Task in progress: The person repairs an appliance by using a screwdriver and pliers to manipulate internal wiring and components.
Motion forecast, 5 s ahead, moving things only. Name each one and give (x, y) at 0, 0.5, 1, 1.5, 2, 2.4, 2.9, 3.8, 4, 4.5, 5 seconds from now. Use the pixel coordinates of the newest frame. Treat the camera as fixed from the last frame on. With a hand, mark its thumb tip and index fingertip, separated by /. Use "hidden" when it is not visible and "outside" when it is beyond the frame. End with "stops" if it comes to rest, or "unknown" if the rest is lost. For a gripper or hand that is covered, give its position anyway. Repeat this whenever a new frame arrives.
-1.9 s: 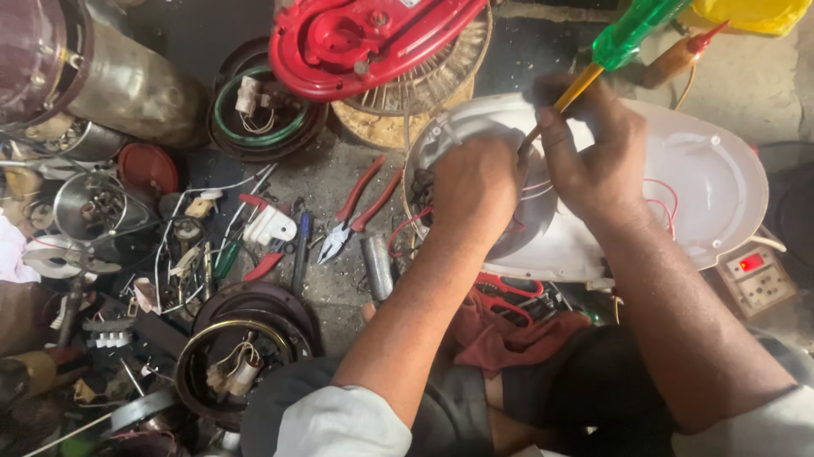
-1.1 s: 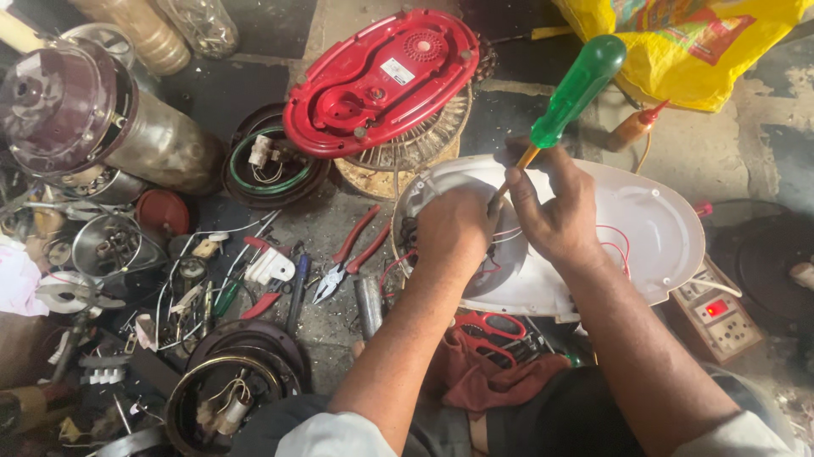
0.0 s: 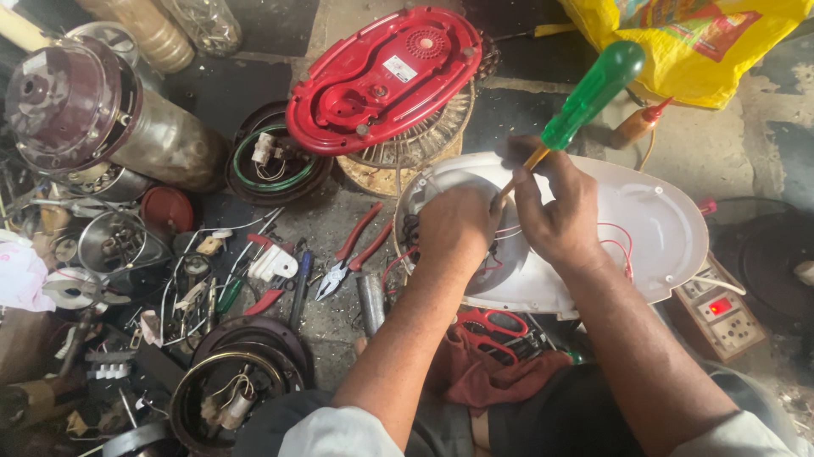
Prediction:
green-handled screwdriver with yellow shaft: (538, 156) (529, 164) (543, 161) (522, 159) (534, 156) (535, 148) (629, 254) (427, 393) stops
red-handled pliers: (347, 258) (347, 258) (347, 258) (347, 258) (347, 258) (347, 258) (347, 258) (369, 229) (378, 235) (301, 273) (422, 305)
left hand: (502, 199)/(485, 209) (502, 196)/(488, 203) (496, 206)/(487, 209) (499, 197)/(487, 201) (502, 200)/(491, 201) (501, 194)/(490, 196) (314, 189)/(312, 159) (268, 174)/(262, 158) (279, 175)/(270, 155) (265, 162)/(270, 155) (426, 194)/(425, 180)
right hand: (520, 176)/(524, 151) (501, 174)/(522, 161) (523, 177)/(530, 146) (498, 178)/(511, 165) (516, 178)/(519, 157) (514, 172)/(527, 159) (622, 293)/(621, 273) (366, 234)/(411, 202) (382, 220)/(412, 202) (366, 249)/(359, 238) (496, 192)/(482, 187)

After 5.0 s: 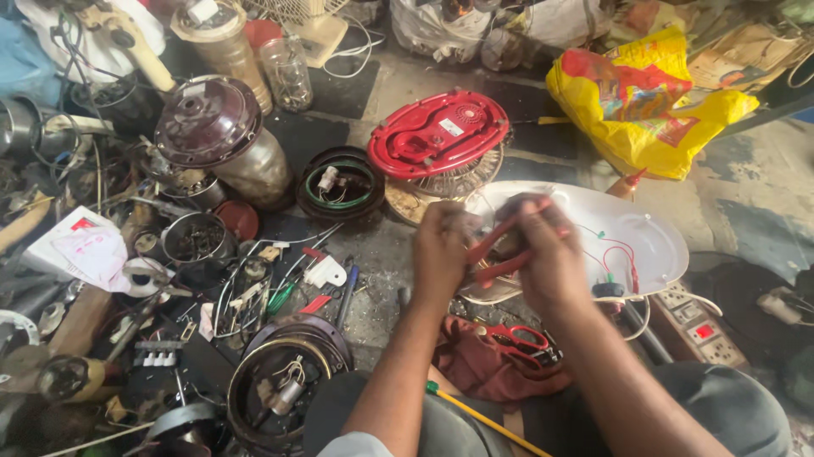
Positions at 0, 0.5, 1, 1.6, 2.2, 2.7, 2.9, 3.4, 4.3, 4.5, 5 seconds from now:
red-handled pliers: (490, 258) (547, 193) (540, 193) (564, 203) (547, 208) (519, 208) (511, 214) (504, 215) (495, 222) stops
left hand: (466, 216)/(465, 206) (465, 219)/(469, 211) (462, 221)/(474, 222) (467, 235)/(477, 238) (446, 243)/(441, 247) (476, 201)/(472, 196) (473, 204)/(468, 200) (472, 205)/(468, 201) (524, 248)/(487, 205) (527, 255)/(487, 207) (488, 224)/(485, 207)
right hand: (527, 204)/(515, 204) (644, 165)/(655, 100) (635, 164)/(647, 104) (674, 167)/(669, 138) (621, 215)/(597, 210) (529, 225)/(508, 217) (516, 229)/(495, 219) (511, 230)/(494, 218) (502, 233)/(494, 220) (503, 238)/(494, 219) (492, 238)/(486, 216)

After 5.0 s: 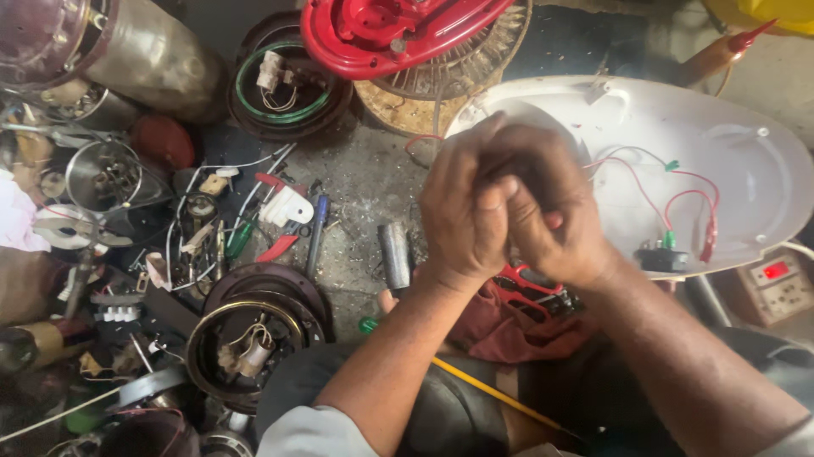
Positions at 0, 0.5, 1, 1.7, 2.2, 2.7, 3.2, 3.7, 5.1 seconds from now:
green-handled screwdriver with yellow shaft: (443, 364) (443, 364) (443, 364) (443, 364) (443, 364) (443, 364) (459, 320) (712, 79) (537, 156)
red-handled pliers: (515, 193) (517, 214) (520, 201) (589, 171) (293, 103) (342, 185) (344, 227) stops
left hand: (499, 186)/(500, 131) (490, 187)/(503, 123) (485, 181)/(506, 125) (404, 131)/(468, 109) (307, 103)/(288, 109) (337, 210)/(328, 196) (330, 109)/(315, 93) (488, 139)/(500, 118) (468, 154)/(474, 165)
right hand: (508, 191)/(499, 150) (529, 207)/(505, 169) (528, 209)/(508, 150) (677, 173)/(704, 55) (485, 296)/(473, 256) (492, 384)/(488, 365) (543, 342)/(519, 310) (643, 116)/(666, 56) (516, 175)/(510, 153)

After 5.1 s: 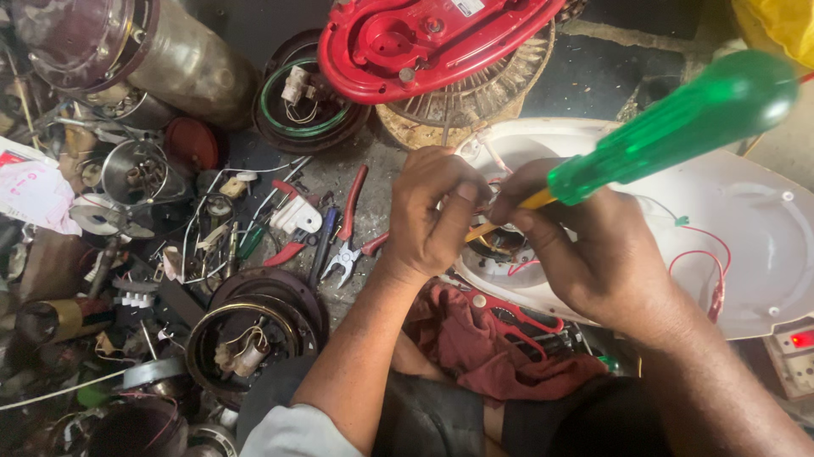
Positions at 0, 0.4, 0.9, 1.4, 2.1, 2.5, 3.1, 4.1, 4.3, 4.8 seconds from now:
green-handled screwdriver with yellow shaft: (539, 199) (508, 214) (504, 223) (525, 193) (545, 152) (538, 154) (538, 170) (530, 208) (543, 225) (543, 286)
left hand: (473, 188)/(480, 198) (465, 183)/(473, 192) (458, 181)/(497, 164) (492, 202)/(513, 169) (510, 194)/(493, 142) (523, 172)/(505, 150) (534, 176)/(528, 163) (521, 182)/(527, 166) (523, 182)/(522, 176) (531, 190)/(527, 168)
right hand: (519, 214)/(514, 192) (497, 228)/(491, 199) (492, 224)/(495, 197) (514, 184)/(531, 164) (503, 161)/(539, 138) (496, 160)/(531, 141) (514, 173)/(531, 148) (501, 196)/(516, 168) (506, 207)/(530, 168) (667, 54)/(598, 53)

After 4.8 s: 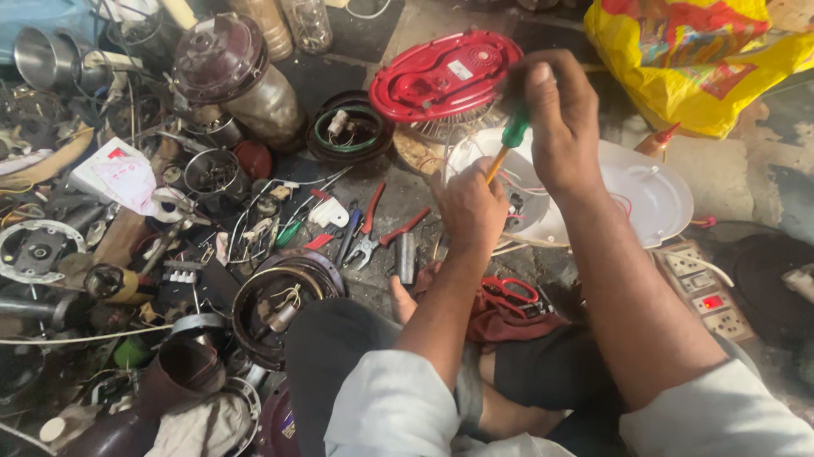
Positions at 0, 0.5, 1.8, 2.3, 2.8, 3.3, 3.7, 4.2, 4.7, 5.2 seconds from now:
green-handled screwdriver with yellow shaft: (499, 161) (485, 159) (482, 156) (485, 158) (486, 165) (490, 148) (481, 142) (478, 142) (485, 150) (478, 166)
left hand: (497, 175)/(495, 161) (500, 156)/(490, 170) (498, 155)/(487, 169) (498, 156)/(486, 169) (501, 166)/(487, 175) (504, 186)/(488, 192) (502, 190)/(490, 184) (498, 187)/(492, 181) stops
right hand: (535, 66)/(517, 73) (512, 103)/(506, 58) (506, 113)/(514, 54) (500, 125)/(512, 65) (520, 84)/(511, 82) (536, 79)/(518, 90) (532, 90)/(509, 135) (544, 86)/(525, 130) (548, 86)/(538, 91) (582, 95)/(532, 122)

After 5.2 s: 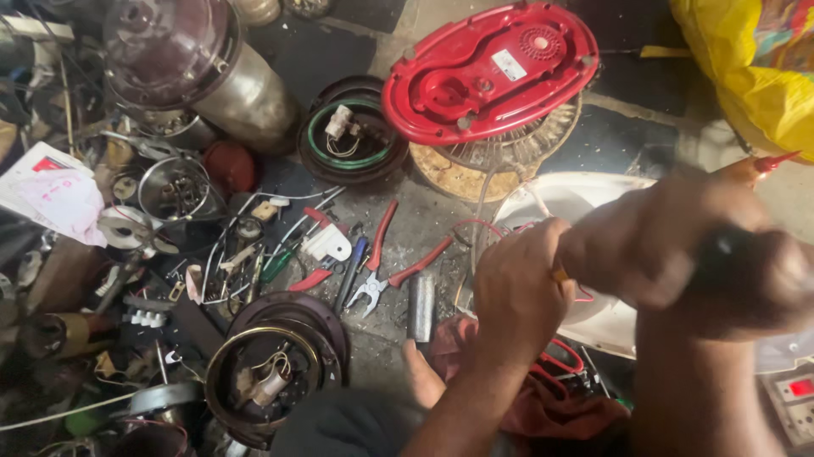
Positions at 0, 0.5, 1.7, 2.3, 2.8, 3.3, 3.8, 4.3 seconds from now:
green-handled screwdriver with yellow shaft: (566, 270) (587, 269) (730, 158) (724, 168) (751, 191) (681, 193) (662, 184) (662, 183)
left hand: (568, 245)/(564, 234) (564, 240)/(559, 224) (632, 216)/(629, 203) (604, 221)/(578, 216) (605, 233)/(581, 226) (597, 225)/(585, 211) (594, 220)/(590, 199) (588, 215)/(590, 191)
right hand: outside/(676, 208) (794, 243)/(676, 207) outside outside/(808, 74) outside outside/(759, 113) outside/(793, 79) outside/(779, 88)

